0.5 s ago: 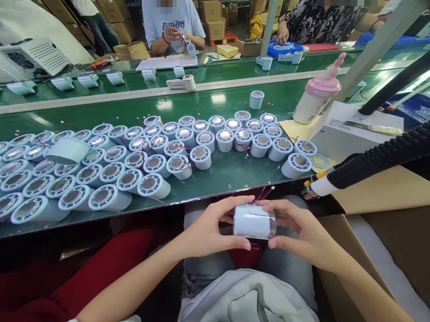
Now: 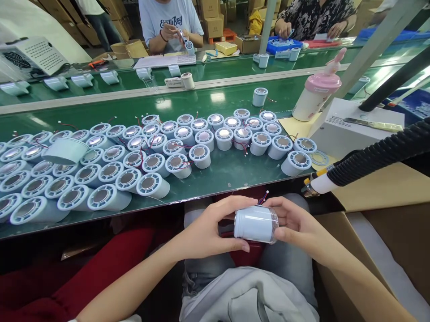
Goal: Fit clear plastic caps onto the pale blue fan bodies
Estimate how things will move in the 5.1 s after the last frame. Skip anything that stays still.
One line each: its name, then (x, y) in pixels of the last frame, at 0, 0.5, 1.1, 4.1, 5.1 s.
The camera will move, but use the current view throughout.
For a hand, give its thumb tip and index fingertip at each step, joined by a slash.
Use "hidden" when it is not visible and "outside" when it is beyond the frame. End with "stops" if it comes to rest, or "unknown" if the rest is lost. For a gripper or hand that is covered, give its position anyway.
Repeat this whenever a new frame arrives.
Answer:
pale blue fan body: (253, 224) (254, 227) (255, 226) (250, 88) (250, 88)
clear plastic cap: (261, 224) (261, 228) (260, 227) (254, 92) (254, 92)
pale blue fan body: (200, 156) (200, 156) (200, 156) (231, 200) (254, 217)
clear plastic cap: hidden hidden hidden (269, 230) (261, 218)
left hand: (255, 256)/(257, 203) (254, 259)/(261, 207) (255, 251)/(258, 206) (229, 191)/(233, 190) (260, 245)/(261, 203)
right hand: (270, 230)/(262, 210) (271, 209)/(262, 222) (276, 218)/(255, 220) (267, 247)/(257, 220) (270, 219)/(268, 219)

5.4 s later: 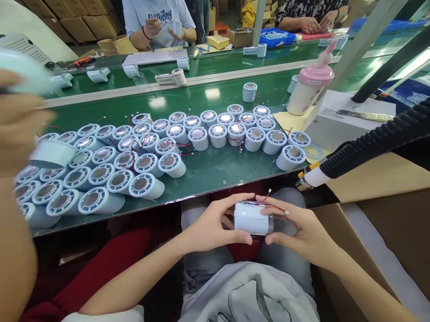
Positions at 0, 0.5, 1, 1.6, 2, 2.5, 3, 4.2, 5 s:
pale blue fan body: (251, 218) (257, 224) (257, 225) (258, 224) (258, 229) (259, 236) (259, 236) (286, 191) (319, 313)
clear plastic cap: (259, 219) (263, 225) (263, 226) (264, 225) (265, 230) (268, 238) (267, 238) (291, 195) (330, 319)
left hand: (257, 246)/(254, 197) (203, 147)/(217, 140) (257, 259)/(263, 206) (254, 256)/(262, 203) (251, 259)/(260, 205) (249, 267)/(262, 210) (249, 273)/(263, 211) (286, 204)/(291, 171) outside/(330, 276)
right hand: (264, 238)/(258, 210) (272, 234)/(266, 211) (274, 220)/(265, 212) (271, 204)/(264, 216) (273, 212)/(265, 217) (278, 221)/(269, 221) (274, 207)/(260, 229) (290, 184)/(275, 199) outside/(331, 303)

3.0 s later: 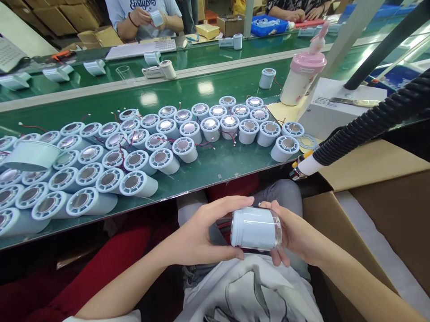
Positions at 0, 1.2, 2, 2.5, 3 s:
pale blue fan body: (253, 228) (280, 182) (312, 298) outside outside
clear plastic cap: (261, 229) (285, 186) (323, 302) outside outside
left hand: (244, 264)/(256, 203) (280, 195)/(285, 162) outside/(322, 261) outside outside/(329, 314)
right hand: (267, 199)/(254, 221) (284, 176)/(270, 191) (334, 312)/(324, 287) (346, 313)/(322, 314) (333, 294)/outside

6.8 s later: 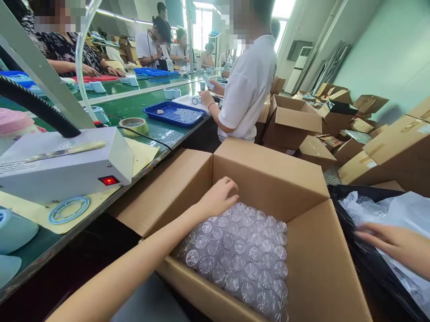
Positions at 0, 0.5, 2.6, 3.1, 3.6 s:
thin clear plastic wrap: (235, 255) (235, 255) (237, 244) (237, 247) (233, 240)
left hand: (236, 197)/(237, 193) (213, 221)/(212, 218) unknown
right hand: (344, 229)/(341, 232) (220, 210)/(223, 205) (247, 210)/(249, 206) (246, 209)/(247, 209) (252, 199)/(253, 201)

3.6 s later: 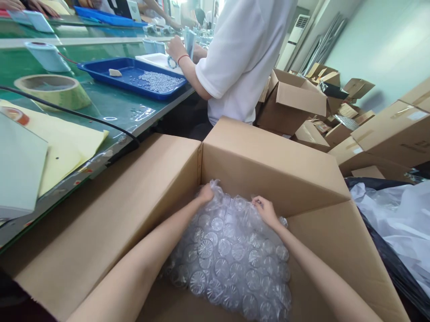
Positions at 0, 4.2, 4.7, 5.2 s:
left hand: (224, 192)/(221, 189) (214, 210)/(214, 204) (215, 216)/(215, 209) (218, 209)/(216, 204)
right hand: (252, 198)/(253, 200) (208, 240)/(209, 229) (221, 218)/(222, 219) (234, 211)/(236, 213)

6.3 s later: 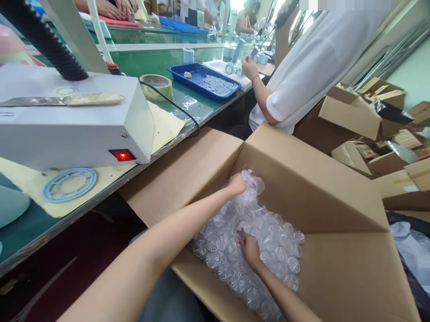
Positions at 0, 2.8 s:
thin clear plastic wrap: (245, 206) (258, 226)
right hand: (236, 235)/(237, 231) (259, 202)/(259, 204)

